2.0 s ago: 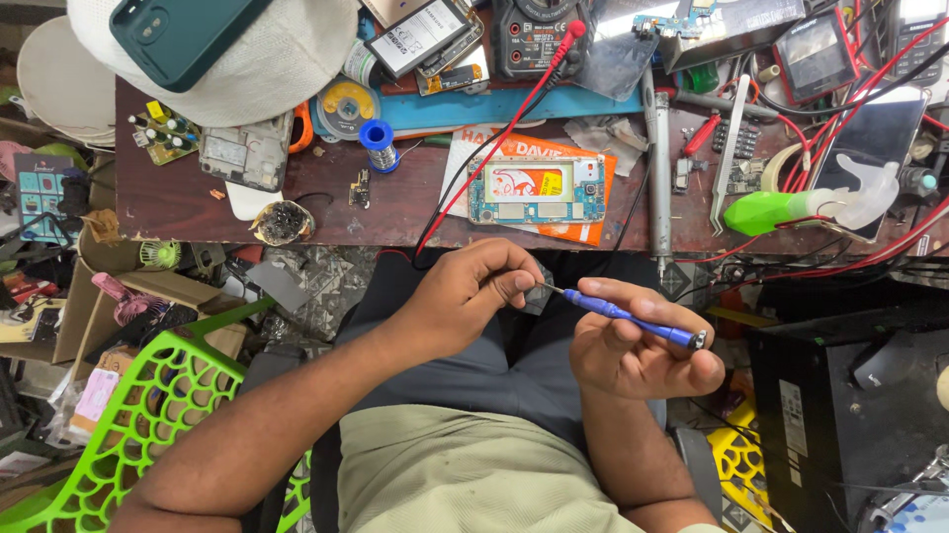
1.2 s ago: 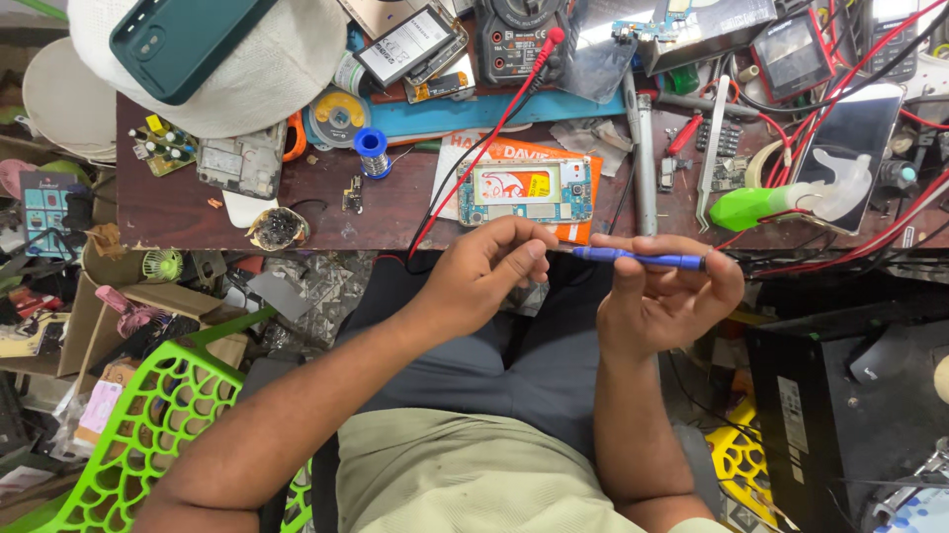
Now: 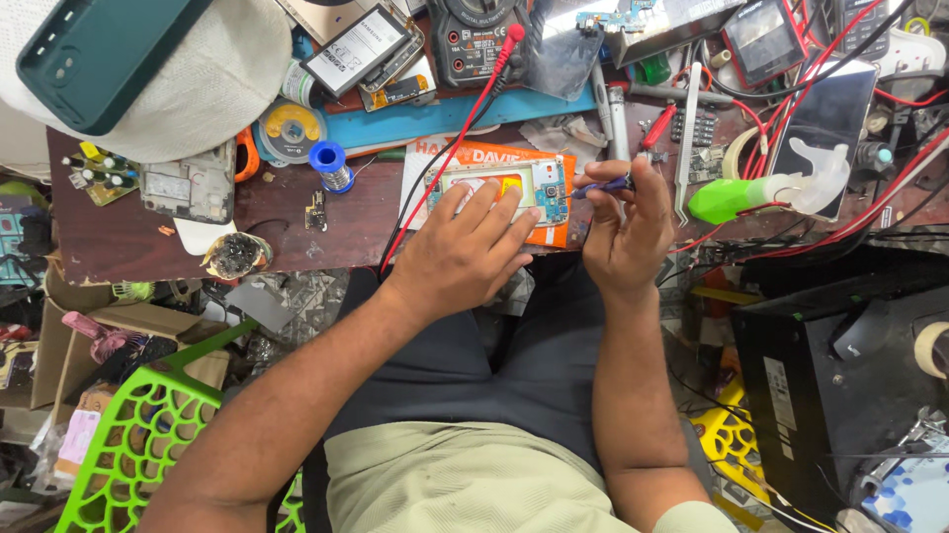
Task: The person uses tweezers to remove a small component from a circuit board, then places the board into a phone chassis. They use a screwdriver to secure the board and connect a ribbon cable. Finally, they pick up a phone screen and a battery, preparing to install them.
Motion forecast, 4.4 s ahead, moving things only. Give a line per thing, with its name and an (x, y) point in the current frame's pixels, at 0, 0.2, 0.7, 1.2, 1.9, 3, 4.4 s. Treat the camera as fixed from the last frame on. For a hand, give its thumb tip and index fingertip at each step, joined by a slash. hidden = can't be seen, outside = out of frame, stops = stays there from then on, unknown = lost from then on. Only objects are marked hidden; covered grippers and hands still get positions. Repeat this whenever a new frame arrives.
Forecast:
blue precision screwdriver: (605, 187) (598, 188) (592, 185) (588, 184) (589, 183) (584, 186) (597, 265)
left hand: (527, 260)/(533, 210) (527, 260)/(532, 209) (526, 260)/(531, 210) (523, 260)/(529, 210) (526, 261)/(531, 210) (371, 199)/(370, 205) (485, 228)/(496, 241)
right hand: (595, 187)/(643, 156) (593, 187)/(634, 157) (586, 183)/(614, 157) (582, 164)/(613, 134) (603, 172)/(611, 159) (607, 178)/(605, 158) (588, 272)/(694, 265)

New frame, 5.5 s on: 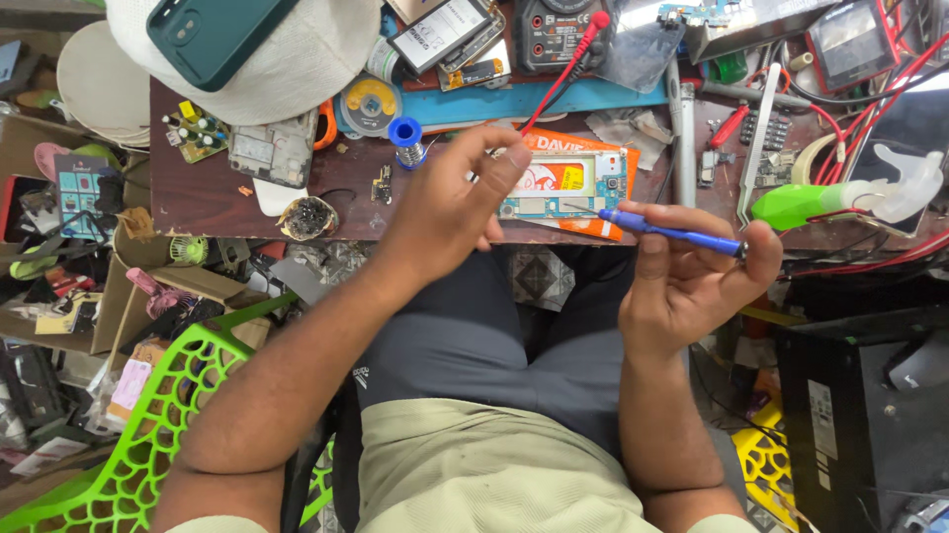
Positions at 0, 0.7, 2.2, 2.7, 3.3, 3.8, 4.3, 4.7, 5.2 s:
blue precision screwdriver: (667, 232) (560, 186) (526, 180) (523, 185) hidden hidden hidden hidden hidden
left hand: (523, 168)/(516, 150) (494, 226)/(485, 148) (496, 223)/(482, 147) (495, 225)/(481, 151) (483, 229)/(471, 152) (487, 229)/(475, 148) (487, 227)/(475, 147) (488, 228)/(476, 147) (484, 226)/(468, 147)
right hand: (652, 235)/(754, 229) (556, 192)/(587, 159) (529, 176)/(534, 145) (525, 174)/(528, 157) outside (887, 198)/(816, 251) (877, 196)/(818, 228) (884, 195)/(808, 231) outside/(858, 214)

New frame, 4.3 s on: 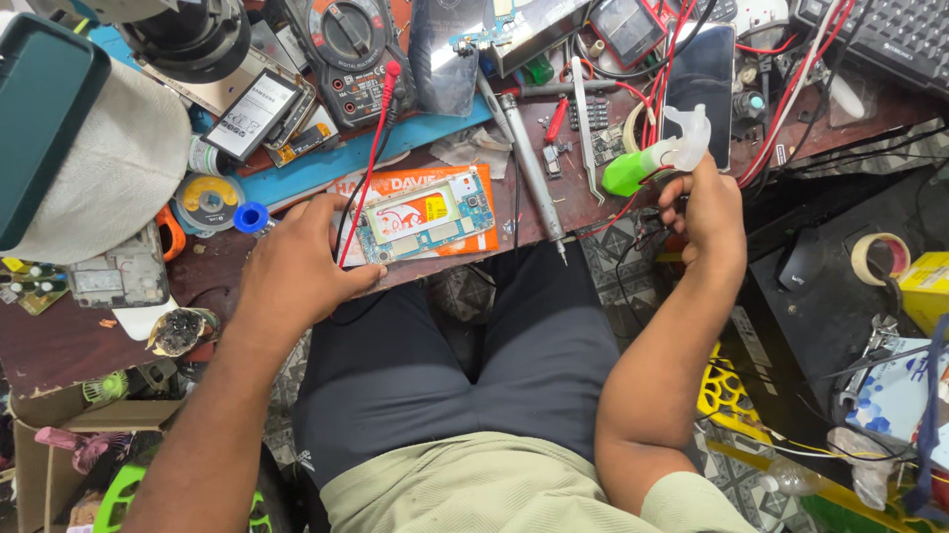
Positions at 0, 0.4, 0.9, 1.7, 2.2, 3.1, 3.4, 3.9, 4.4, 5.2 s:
large black-screen smartphone: (697, 98) (697, 98) (697, 98) (695, 99) (826, 83) (580, 218) (571, 232) (523, 244) (437, 236) (288, 240)
left hand: (377, 273)/(341, 203) (378, 274)/(342, 203) (374, 273)/(336, 205) (373, 273)/(339, 207) (426, 267)/(383, 202) (571, 290)/(541, 140) (508, 310)/(524, 150) (469, 352)/(475, 159) (407, 330)/(379, 180) (224, 262)/(250, 239)
right hand: (698, 142)/(667, 181) (704, 139)/(661, 186) (755, 139)/(693, 160) (739, 127)/(702, 135) (850, 184)/(822, 156) (920, 227)/(790, 212) outside (886, 60)/outside (813, 181)/(794, 188) (478, 287)/(455, 252)

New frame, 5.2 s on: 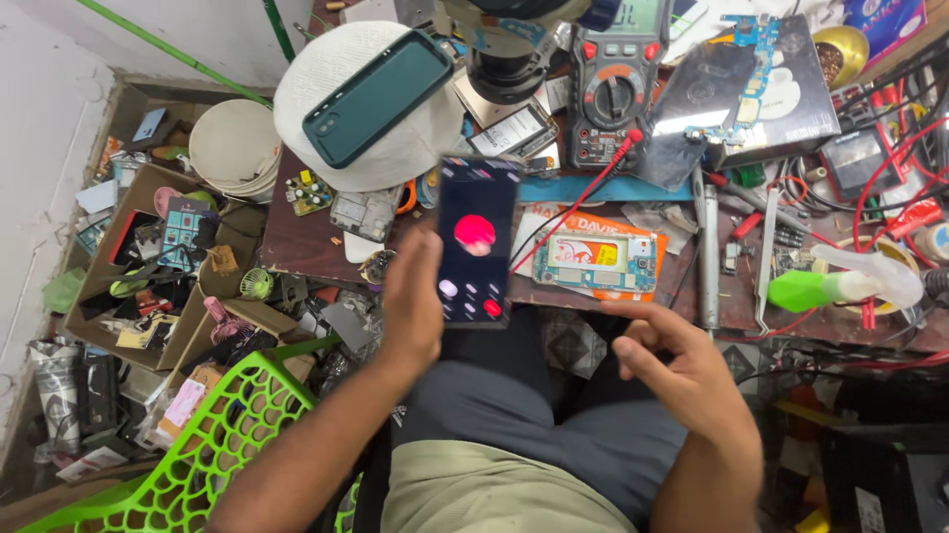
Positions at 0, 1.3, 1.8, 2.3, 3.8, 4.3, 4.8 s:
large black-screen smartphone: (476, 243) (667, 310) (730, 265) stops
black Samsung battery with white label: (509, 133) (509, 133) (509, 133) (509, 133) (523, 150) (530, 313) (848, 341)
left hand: (428, 240)/(449, 230) (531, 337)/(556, 329) (542, 344)/(559, 341) (544, 347)/(559, 341) (522, 186)/(521, 154) (533, 331)/(509, 290) (600, 305)/(612, 230)
right hand: (617, 347)/(606, 309) (722, 333)/(708, 322) (768, 295)/(746, 291) (757, 286)/(774, 284) (512, 354)/(542, 357) (535, 324)/(529, 323) (830, 346)/(820, 359)

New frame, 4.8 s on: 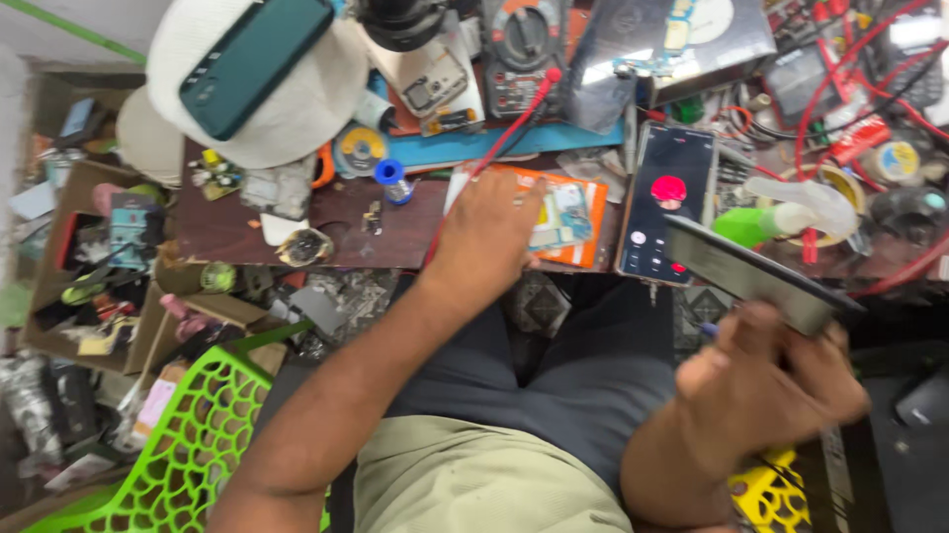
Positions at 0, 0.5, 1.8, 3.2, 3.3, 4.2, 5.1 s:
blue precision screwdriver: (712, 332) (695, 307) hidden (594, 244) (595, 244) hidden hidden
open phone chassis with blue circuit board: (543, 216) (534, 283) (520, 208) (534, 220) stops
black Samsung battery with white label: (759, 275) (628, 249) (494, 231) (512, 230) stops
left hand: (536, 263)/(539, 182) (541, 317)/(533, 278) (433, 187)/(528, 173) (526, 256)/(537, 200) (527, 257)/(539, 200) (533, 257)/(534, 203) (520, 225)/(526, 209)
right hand: (743, 282)/(737, 297) (642, 256)/(681, 237) (509, 226)/(518, 189) (546, 215)/(578, 170) (551, 210)/(580, 171) (554, 203)/(559, 181) (554, 196)/(560, 181)

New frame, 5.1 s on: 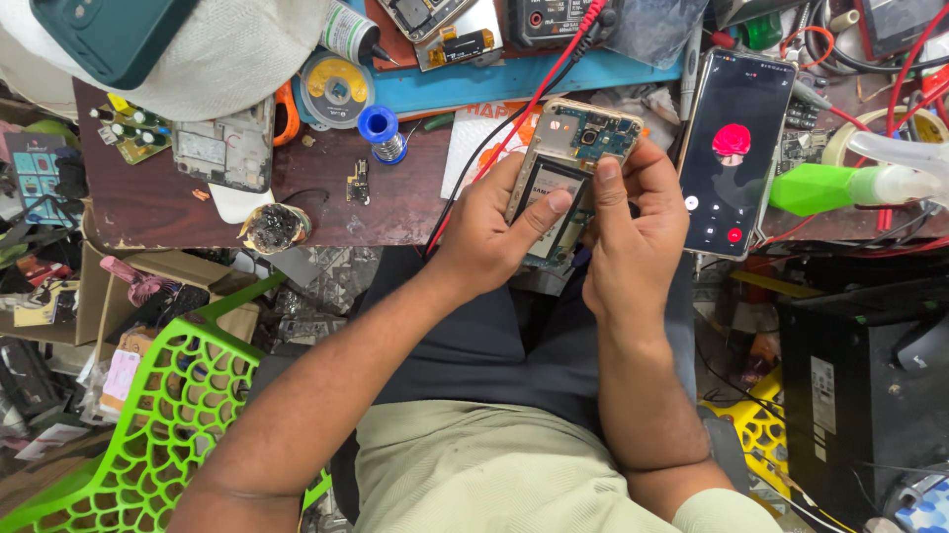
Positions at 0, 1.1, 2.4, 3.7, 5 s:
open phone chassis with blue circuit board: (572, 184) (575, 188) (569, 201) (574, 193) (579, 204)
left hand: (562, 199)/(565, 174) (570, 207)/(550, 192) (566, 213)/(550, 189) (570, 215)/(553, 194) (571, 223)/(556, 204)
right hand: (607, 160)/(611, 138) (606, 170)/(605, 151) (599, 173)/(600, 151) (609, 182)/(625, 177) (610, 202)/(640, 145)

